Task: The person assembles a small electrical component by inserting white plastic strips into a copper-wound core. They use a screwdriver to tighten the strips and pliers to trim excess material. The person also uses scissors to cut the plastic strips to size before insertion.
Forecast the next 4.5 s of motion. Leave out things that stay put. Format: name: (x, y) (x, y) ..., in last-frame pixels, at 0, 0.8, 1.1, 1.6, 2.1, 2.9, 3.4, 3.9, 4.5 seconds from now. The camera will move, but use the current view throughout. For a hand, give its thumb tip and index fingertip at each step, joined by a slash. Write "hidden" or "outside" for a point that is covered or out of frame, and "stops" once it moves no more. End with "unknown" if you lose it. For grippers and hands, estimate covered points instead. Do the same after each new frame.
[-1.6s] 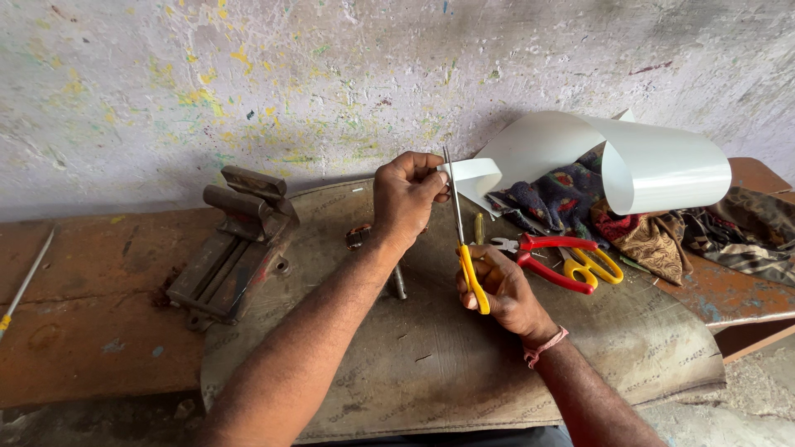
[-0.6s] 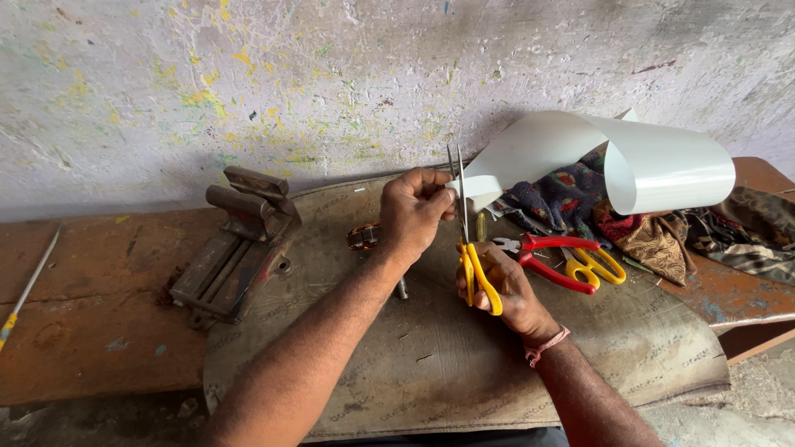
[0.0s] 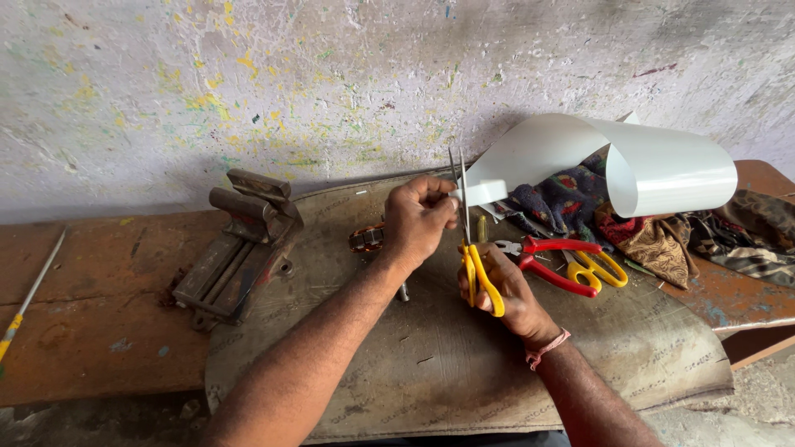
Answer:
yellow-handled scissors: (470, 250) (472, 249) (464, 257) (459, 255) (460, 256) (461, 257) (463, 258) (490, 222) (530, 227)
long white plastic strip: (484, 191) (492, 181) (480, 191) (456, 188) stops
small white plastic piece: hidden hidden (442, 191) (440, 199) (441, 200) (446, 205) (447, 210) (400, 182) (399, 236)
left hand: (453, 197)/(454, 193) (454, 201)/(457, 195) (435, 190)/(434, 159) (434, 201)/(427, 151) (435, 203)/(427, 152) (439, 205)/(430, 156) (441, 211)/(429, 158) (397, 187)/(382, 150) (392, 237)/(395, 233)
right hand: (476, 298)/(461, 253) (480, 296)/(462, 248) (476, 310)/(455, 261) (463, 309)/(457, 259) (465, 310)/(457, 261) (465, 311)/(453, 260) (466, 310)/(457, 258) (487, 265)/(508, 234) (465, 249)/(461, 233)

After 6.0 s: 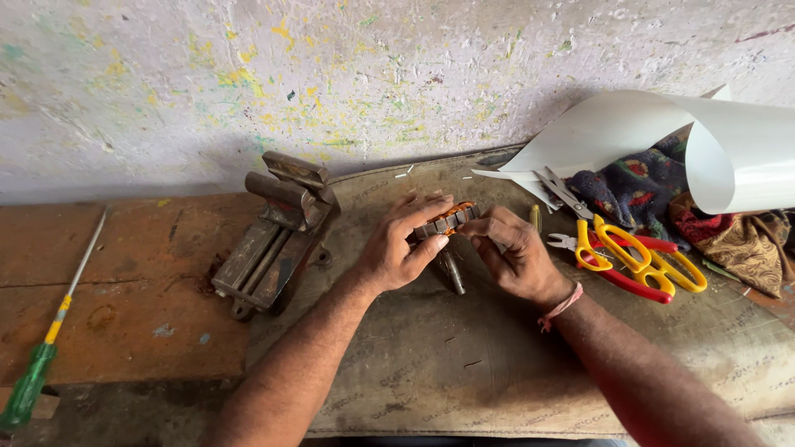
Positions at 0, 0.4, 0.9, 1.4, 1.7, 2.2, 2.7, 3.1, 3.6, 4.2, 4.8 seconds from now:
right hand: (478, 243)/(464, 230) (481, 249)/(460, 234) (487, 243)/(483, 232) (474, 251)/(468, 241) (469, 253)/(461, 233) (462, 256)/(457, 235) (459, 258)/(455, 235) (461, 251)/(457, 235) (461, 252)/(456, 235) (456, 256)/(453, 235) (457, 258)/(449, 234)

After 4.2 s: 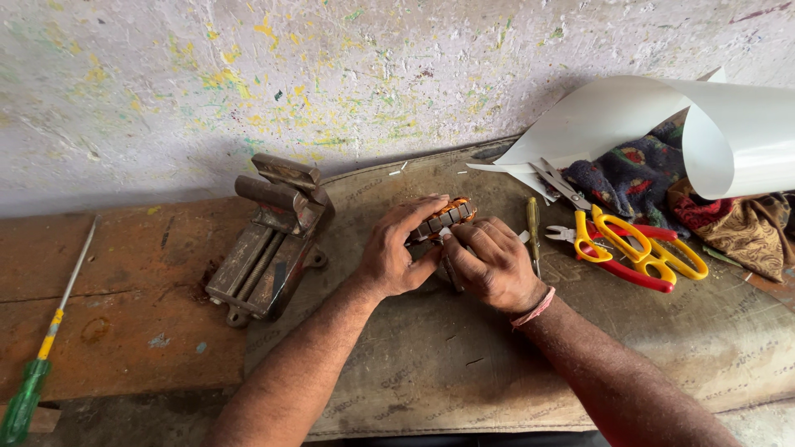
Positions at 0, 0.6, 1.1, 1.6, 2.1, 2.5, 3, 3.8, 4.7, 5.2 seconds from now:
left hand: (440, 250)/(444, 199) (437, 253)/(442, 200) (430, 238)/(439, 201) stops
right hand: (451, 255)/(447, 234) (453, 257)/(443, 233) (453, 256)/(442, 233) (451, 265)/(439, 242) (450, 267)/(440, 249) (450, 265)/(439, 243) (446, 259)/(440, 237) stops

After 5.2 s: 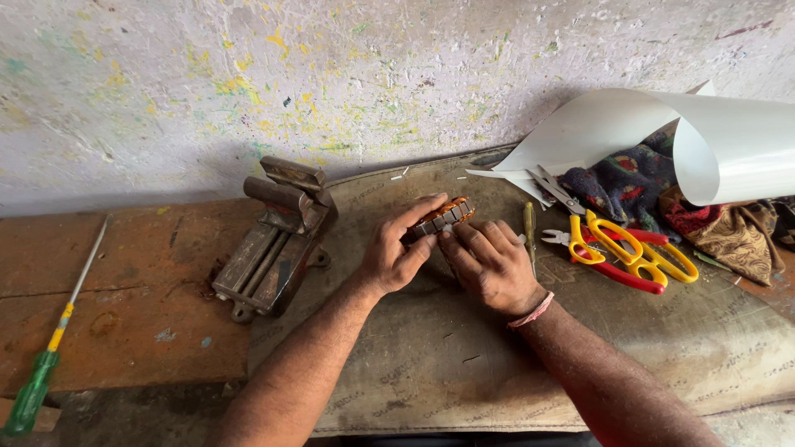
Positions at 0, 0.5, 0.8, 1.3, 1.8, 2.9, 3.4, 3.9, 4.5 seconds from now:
small olive-yellow screwdriver: (529, 227) (529, 227) (529, 227) (533, 215) (563, 220) (500, 272) (536, 245) (506, 222) (477, 233)
left hand: (432, 238)/(441, 198) (434, 238)/(435, 197) (434, 243)/(426, 191) (439, 244)/(423, 188) (450, 237)/(446, 196) (447, 238)/(445, 200) stops
right hand: (454, 253)/(445, 232) (469, 236)/(472, 235) (495, 222)/(500, 219) (517, 254)/(532, 227) (515, 232)/(522, 218) (460, 242)/(472, 236) (498, 223)/(506, 218) (492, 226)/(513, 227) (449, 245)/(471, 190)

